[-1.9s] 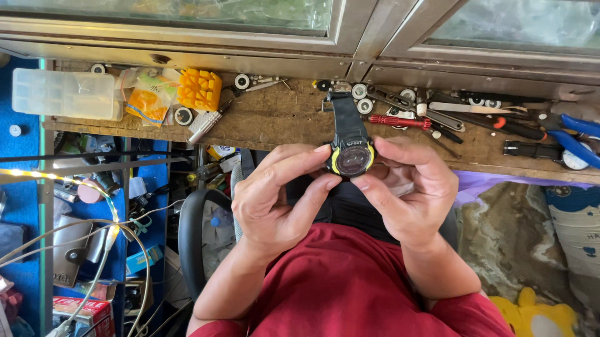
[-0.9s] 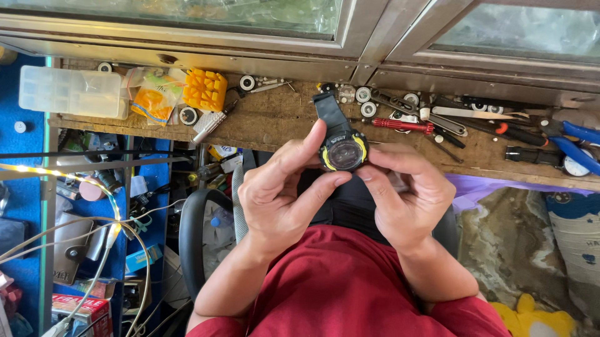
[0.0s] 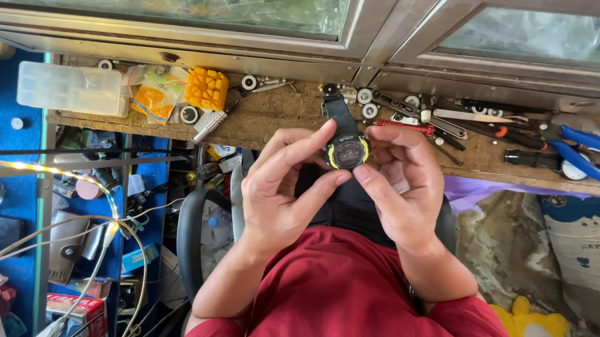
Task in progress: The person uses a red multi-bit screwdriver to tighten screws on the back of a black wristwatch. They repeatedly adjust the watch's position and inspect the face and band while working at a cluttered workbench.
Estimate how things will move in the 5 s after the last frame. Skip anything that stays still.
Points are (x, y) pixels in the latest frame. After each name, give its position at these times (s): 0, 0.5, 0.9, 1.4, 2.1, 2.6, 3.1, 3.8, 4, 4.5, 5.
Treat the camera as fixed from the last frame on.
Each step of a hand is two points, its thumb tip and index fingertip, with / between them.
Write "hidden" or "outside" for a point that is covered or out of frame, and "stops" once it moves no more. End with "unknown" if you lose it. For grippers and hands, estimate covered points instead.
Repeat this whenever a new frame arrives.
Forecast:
black and yellow wristwatch: (348, 151) (350, 153) (350, 152) (352, 150) (356, 155) (360, 151) (361, 148) (364, 144) (355, 147) (331, 142) (326, 145)
left hand: (347, 173)/(329, 125) (347, 177)/(333, 126) (348, 175)/(335, 124) (351, 178)/(327, 123) (350, 184)/(328, 152) (351, 180)/(330, 153) (353, 174)/(336, 163) (351, 170)/(338, 163) (322, 162)/(313, 142) (308, 160)/(306, 129) (304, 162)/(311, 134)
right hand: (361, 170)/(378, 134) (362, 173)/(381, 140) (361, 171)/(379, 139) (365, 171)/(385, 141) (366, 175)/(386, 144) (370, 171)/(390, 142) (368, 169)/(394, 143) (369, 167)/(398, 138) (363, 170)/(410, 127) (347, 160)/(352, 157) (346, 158)/(341, 145)

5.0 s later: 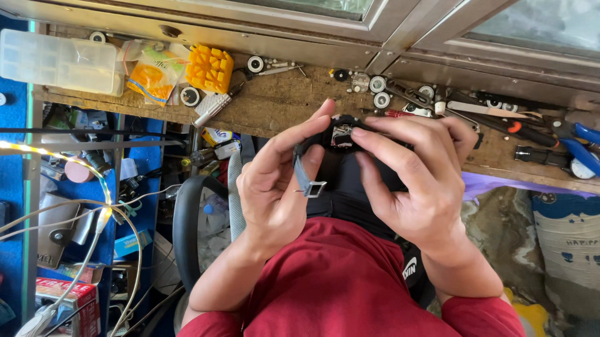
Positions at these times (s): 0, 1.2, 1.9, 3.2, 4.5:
black and yellow wristwatch: (341, 134) (319, 117) (312, 115) stops
red multi-bit screwdriver: (401, 115) (401, 115) (410, 107) (341, 90) (363, 107)
metal watch back plate: (343, 136) (317, 116) stops
left hand: (317, 152)/(325, 122) (343, 138)/(315, 106) (338, 141)/(314, 130) (336, 140)/(311, 121) (339, 140)/(310, 119)
right hand: (362, 149)/(357, 135) (411, 132)/(412, 111) (412, 106)/(420, 100) (345, 89)/(355, 84) (332, 104)/(375, 108)

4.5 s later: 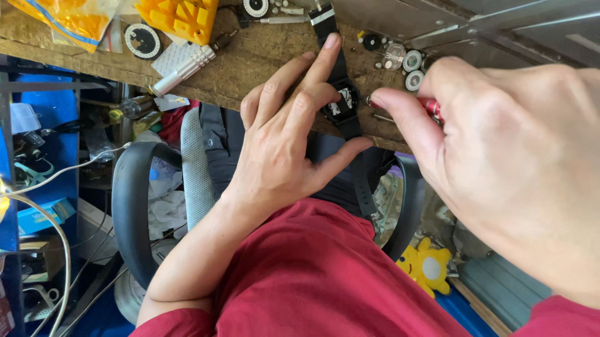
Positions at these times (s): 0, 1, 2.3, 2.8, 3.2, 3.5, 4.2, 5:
red multi-bit screwdriver: (431, 108) (386, 99) (395, 103) (383, 101) (383, 100) (382, 101) (381, 101) (360, 104)
right hand: (376, 90)/(439, 107) (379, 102)/(403, 110) (376, 102)/(382, 91) (374, 107)/(376, 92) (371, 104)/(378, 92) (370, 104)/(377, 94) (366, 108)/(374, 93) (350, 112)/(418, 131)

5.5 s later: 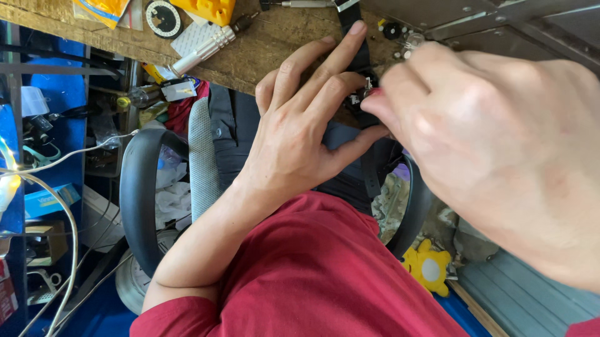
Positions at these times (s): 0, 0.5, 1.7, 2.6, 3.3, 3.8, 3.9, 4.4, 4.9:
black and yellow wristwatch: (358, 95) (358, 64) (360, 94) (359, 88) (354, 86) (353, 85) (353, 84) (358, 85) (371, 90)
red multi-bit screwdriver: (374, 93) (405, 91) (387, 87) (411, 83) (391, 89) (386, 88) (386, 87) (403, 89) (467, 107)
left hand: (388, 121)/(362, 93) (385, 122)/(366, 81) (388, 125)/(370, 82) (369, 127)/(361, 56) (363, 122)/(348, 47) (362, 115)/(344, 36) (364, 112)/(345, 36) (374, 120)/(353, 50) (399, 121)/(370, 91)
right hand: (369, 93)/(425, 120) (410, 101)/(407, 110) (384, 83)/(431, 96) (362, 99)/(394, 82) (363, 95)/(381, 82) (361, 95)/(377, 80) (362, 93)/(379, 78) (375, 90)/(395, 60) (450, 103)/(445, 94)

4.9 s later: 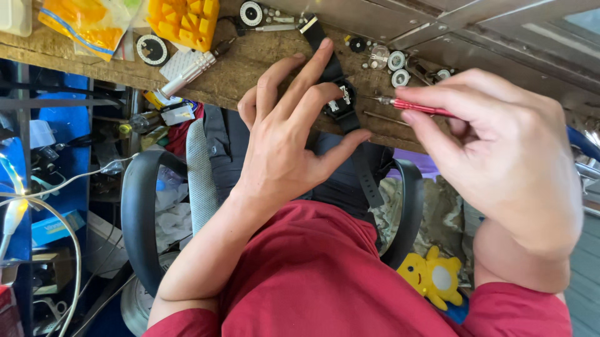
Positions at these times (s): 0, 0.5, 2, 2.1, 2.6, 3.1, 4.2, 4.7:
red multi-bit screwdriver: (422, 109) (408, 101) (393, 88) (395, 87) (406, 80) (400, 87) (358, 93) (350, 92)
left hand: (368, 127)/(338, 102) (368, 127)/(339, 100) (367, 130)/(341, 100) (367, 129)/(341, 99) (369, 128)/(342, 95) (370, 135)/(327, 55) (352, 123)/(308, 86) (342, 119)/(308, 87)
right hand: (407, 107)/(402, 99) (395, 101)/(390, 91) (397, 106)/(392, 109) (395, 112)/(377, 88) (380, 104)/(372, 82) (373, 108)/(397, 77) (339, 106)/(350, 95) (337, 103)/(351, 92)

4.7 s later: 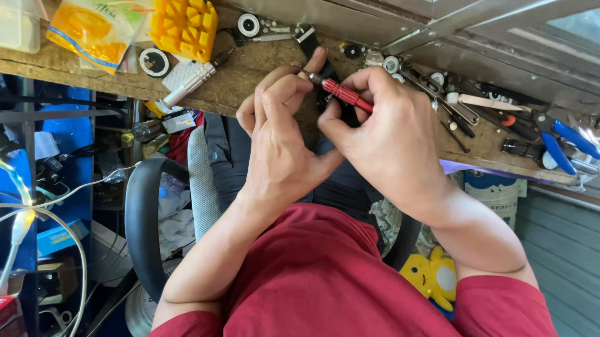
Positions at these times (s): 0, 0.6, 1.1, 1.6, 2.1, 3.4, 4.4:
black and yellow wristwatch: (328, 100) (334, 100) (331, 104) (334, 106) (343, 105) (347, 107) (366, 118)
red multi-bit screwdriver: (347, 95) (351, 94) (361, 96) (362, 88) (370, 84) (401, 80) (431, 88)
metal watch back plate: hidden hidden (335, 104) (337, 102) (349, 97) (369, 90) (396, 86)
left hand: (340, 122)/(306, 92) (343, 124)/(310, 98) (351, 131)/(320, 101) (363, 130)/(333, 95) (373, 131)/(342, 89) (373, 127)/(351, 93) (393, 112)/(387, 85)
right hand: (335, 106)/(348, 95) (338, 105)/(348, 95) (346, 106)/(351, 97) (348, 100)/(348, 96) (355, 95)/(354, 93) (377, 88)/(376, 82) (406, 87)/(410, 79)

